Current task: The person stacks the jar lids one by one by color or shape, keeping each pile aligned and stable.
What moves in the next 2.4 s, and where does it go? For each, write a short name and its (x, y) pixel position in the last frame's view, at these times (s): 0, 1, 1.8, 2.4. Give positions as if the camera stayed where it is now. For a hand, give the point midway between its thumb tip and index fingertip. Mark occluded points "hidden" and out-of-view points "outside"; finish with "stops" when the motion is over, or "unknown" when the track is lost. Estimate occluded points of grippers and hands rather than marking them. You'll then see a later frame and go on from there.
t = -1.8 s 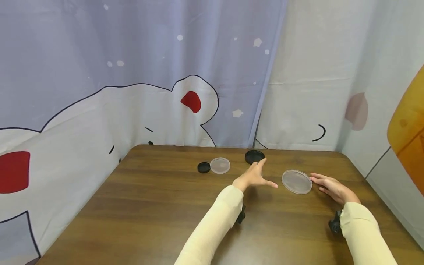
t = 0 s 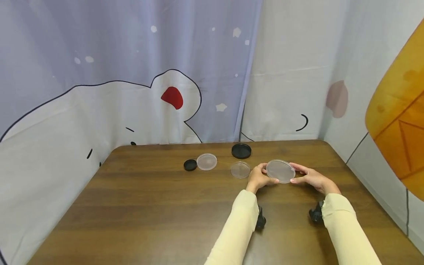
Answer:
large translucent plastic lid: (281, 172) (277, 161) (243, 157) (222, 167)
left hand: (270, 172) (267, 161) (232, 157) (211, 168)
right hand: (286, 171) (285, 160) (252, 160) (230, 167)

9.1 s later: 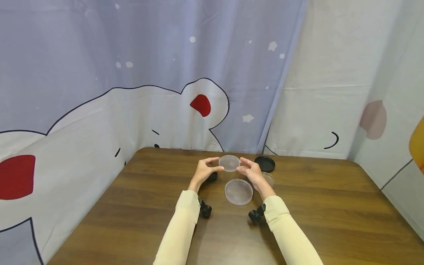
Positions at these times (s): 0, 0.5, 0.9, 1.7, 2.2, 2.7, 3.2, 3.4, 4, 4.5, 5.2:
medium translucent plastic lid: (229, 163) (233, 163) (234, 171) (236, 180) (236, 182) (237, 185) (237, 186) (237, 187) (238, 189) stops
left hand: (219, 163) (221, 163) (221, 170) (223, 177) (224, 180) (226, 182) (227, 184) stops
right hand: (236, 163) (240, 164) (242, 170) (244, 176) (243, 179) (244, 181) (244, 183) stops

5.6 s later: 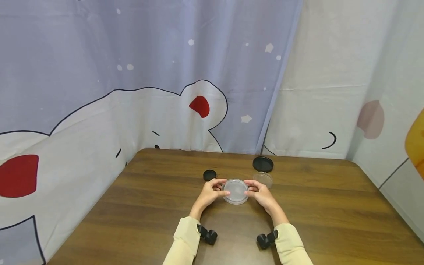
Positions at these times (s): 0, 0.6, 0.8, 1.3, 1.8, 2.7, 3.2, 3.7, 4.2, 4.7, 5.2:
small clear lid: (262, 180) (262, 180) (262, 180) (262, 180) (262, 180) (262, 179) (262, 176) (260, 170) (249, 165) (240, 167) (236, 176)
left hand: (226, 186) (227, 181) (233, 176) (254, 168) (252, 174) (253, 179) (254, 176) (251, 171) (240, 166) (231, 168) (227, 177)
right hand: (242, 186) (244, 186) (246, 182) (269, 167) (273, 174) (267, 179) (267, 176) (264, 169) (255, 165) (246, 167) (242, 175)

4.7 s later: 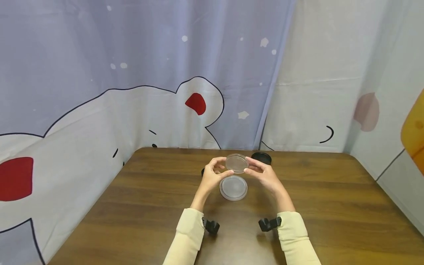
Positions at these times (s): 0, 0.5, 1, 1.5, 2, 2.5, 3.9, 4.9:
small clear lid: (237, 163) (233, 173) (232, 181) (232, 184) stops
left hand: (228, 165) (224, 175) (224, 182) (224, 184) stops
right hand: (243, 163) (239, 172) (237, 180) stops

